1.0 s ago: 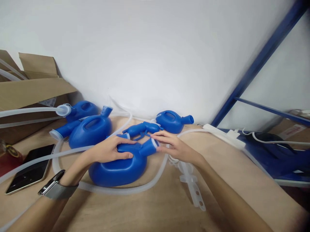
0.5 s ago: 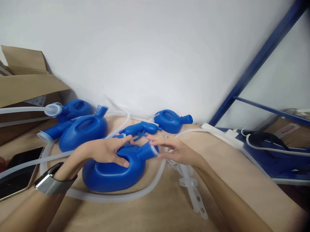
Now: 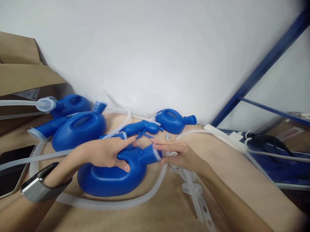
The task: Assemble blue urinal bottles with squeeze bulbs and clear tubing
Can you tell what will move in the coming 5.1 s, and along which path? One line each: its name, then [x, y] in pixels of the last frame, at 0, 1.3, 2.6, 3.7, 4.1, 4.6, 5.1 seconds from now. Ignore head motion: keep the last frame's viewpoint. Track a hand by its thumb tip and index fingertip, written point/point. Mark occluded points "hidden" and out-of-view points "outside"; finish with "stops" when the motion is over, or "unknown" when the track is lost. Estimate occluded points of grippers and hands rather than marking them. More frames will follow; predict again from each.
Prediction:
large blue urinal bottle: [114, 174] [114, 174] [118, 174] [117, 162] stops
large blue urinal bottle: [80, 131] [80, 131] [80, 131] [80, 131] [61, 129] [59, 123] [58, 115]
clear tube with strap cap: [140, 118] [140, 118] [142, 114] [182, 105] [185, 110] [190, 103] [184, 110]
blue bulb funnel with clear cap: [47, 129] [47, 129] [47, 129] [81, 118] [99, 112] [104, 111] [107, 115]
white plastic ring: [157, 153] [158, 151] [154, 133] stops
left hand: [129, 170]/[136, 144] [132, 169]/[147, 147] [132, 171]/[146, 149] [117, 126]/[123, 124] [94, 132]/[100, 117] [90, 121]/[97, 114] [90, 117]/[96, 111]
right hand: [160, 165]/[154, 145] [154, 161]/[154, 133] [162, 112]/[164, 111] [229, 108]/[235, 100] [233, 113]/[241, 105] [248, 105]/[257, 95] [229, 115]/[228, 112]

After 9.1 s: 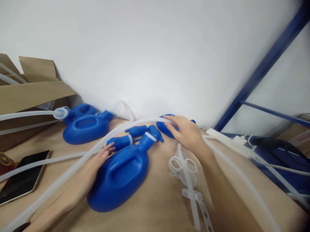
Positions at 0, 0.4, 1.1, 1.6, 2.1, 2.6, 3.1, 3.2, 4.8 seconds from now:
small blue bulb funnel with handle: [138, 131] [138, 131] [141, 130] [142, 130] [152, 131] [158, 143] [141, 130] [142, 130] hidden
clear tube with strap cap: [162, 120] [156, 123] [154, 126] [164, 126] [170, 108] [168, 94] [165, 92] [164, 98] [190, 129]
right hand: [167, 122]/[162, 117] [163, 126]/[156, 121] [166, 135]/[155, 118] [186, 141]/[178, 127] [182, 115]/[184, 109] [176, 97]/[177, 90] [169, 92]/[164, 93] [170, 95]/[165, 97] [199, 187]/[192, 155]

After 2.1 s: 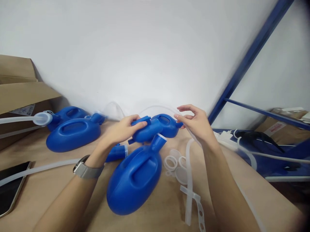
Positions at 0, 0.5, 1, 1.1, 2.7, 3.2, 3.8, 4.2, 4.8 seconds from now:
small blue bulb funnel with handle: [146, 131] [152, 143] [134, 131] [135, 131] hidden hidden [156, 178] [159, 154] [162, 162]
clear tube with strap cap: [162, 108] [160, 94] [157, 92] [156, 98] [185, 129] stops
white plastic ring: [183, 162] [183, 162] [183, 162] [183, 162] [187, 166] [186, 172] [189, 181] [177, 156] [176, 165]
left hand: [148, 121]/[141, 126] [160, 129]/[149, 132] [142, 122]/[131, 127] [144, 123]/[132, 129] unknown
right hand: [174, 114]/[176, 109] [168, 97]/[168, 90] [161, 92]/[156, 93] [162, 95]/[157, 97] [193, 184]/[185, 154] [194, 185]/[191, 162] [195, 197]/[190, 167] [178, 174]/[172, 141] [178, 178]/[173, 171]

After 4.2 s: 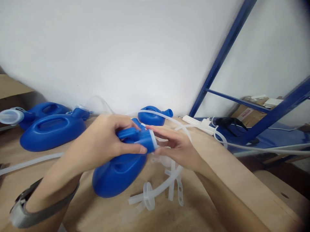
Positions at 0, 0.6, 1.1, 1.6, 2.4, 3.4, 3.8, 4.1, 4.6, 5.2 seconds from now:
small blue bulb funnel with handle: [138, 140] [144, 148] [138, 140] [137, 134] [134, 153] [134, 154] [167, 160] [157, 154] [162, 152] [159, 152]
white plastic ring: [153, 140] [156, 149] [149, 141] hidden hidden hidden hidden hidden hidden hidden
clear cap with strap: hidden [167, 157] [162, 157] [156, 130] [158, 154] [164, 153] [187, 163] [181, 140] [172, 135] [160, 137]
left hand: [146, 149]/[138, 141] [149, 153]/[135, 147] [143, 145]/[125, 142] [147, 137]/[138, 134] [145, 151]/[139, 142] [155, 144]/[130, 146] [175, 162]/[163, 164] [167, 137]/[146, 144] [166, 140]/[162, 140] [160, 140]/[147, 150]
right hand: [152, 154]/[147, 126] [161, 161]/[158, 156] [159, 148]/[159, 151] [162, 136]/[164, 125] [165, 167]/[157, 141] [164, 175]/[163, 137] [181, 132]/[157, 129] [218, 160]/[169, 126] [181, 125]/[158, 124] [166, 139]/[160, 137]

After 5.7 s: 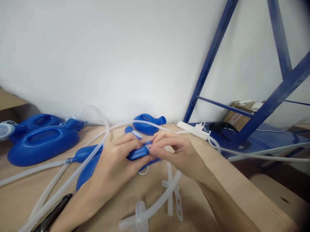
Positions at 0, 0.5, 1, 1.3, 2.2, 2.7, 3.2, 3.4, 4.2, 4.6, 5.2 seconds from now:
large blue urinal bottle: [88, 173] [88, 173] [88, 173] [88, 173] [108, 174] [103, 170] [100, 171] [99, 171] [101, 175] stops
small blue bulb funnel with handle: [144, 155] [143, 155] [140, 153] [141, 151] [152, 139] [149, 138] stops
clear tube with strap cap: [149, 123] [149, 123] [149, 123] [149, 123] [149, 123] [149, 123] [146, 124] [146, 123] [146, 121] [144, 110] [143, 118]
white plastic ring: [138, 134] [138, 134] [138, 134] [138, 134] [138, 134] [137, 146] [135, 147] [135, 146] [137, 154] hidden hidden
clear cap with strap: [149, 148] [148, 153] [146, 154] [145, 152] [150, 142] [148, 148] [148, 148] hidden hidden hidden hidden
left hand: [152, 151]/[143, 157] [146, 153]/[143, 157] [142, 152]/[141, 153] [141, 153]/[141, 153] [129, 153]/[128, 138] [110, 161]/[123, 150] [115, 162]/[121, 145] [115, 162]/[121, 147] [118, 169]/[124, 152] [117, 169]/[126, 151] [118, 167]/[126, 150]
right hand: [148, 150]/[149, 156] [147, 161]/[147, 154] [143, 160]/[142, 157] [145, 157]/[138, 153] [157, 143]/[146, 134] [143, 154]/[139, 148] [139, 182]/[120, 175] [155, 156]/[145, 137] [135, 164]/[130, 141] [139, 161]/[128, 148] [139, 162]/[130, 142]

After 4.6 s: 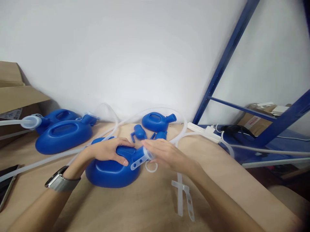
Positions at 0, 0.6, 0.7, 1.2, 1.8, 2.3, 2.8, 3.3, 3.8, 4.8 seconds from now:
clear tube with strap cap: [159, 108] [157, 116] [156, 115] [156, 115] [154, 116] [153, 116] [157, 117] [158, 118] [158, 117] [158, 114]
left hand: [130, 164]/[137, 147] [130, 162]/[137, 147] [130, 163]/[137, 147] [133, 162]/[138, 148] [134, 161]/[139, 148] [134, 162]/[137, 149] [134, 164]/[134, 148] [135, 167]/[133, 152] [134, 166]/[137, 143] [134, 150]/[134, 154]
right hand: [150, 159]/[140, 145] [151, 159]/[143, 139] [150, 160]/[142, 143] [149, 162]/[140, 144] [147, 159]/[140, 141] [146, 156]/[140, 137] [145, 149]/[141, 139] [143, 159]/[142, 136] [146, 157]/[142, 137] [139, 150]/[141, 147]

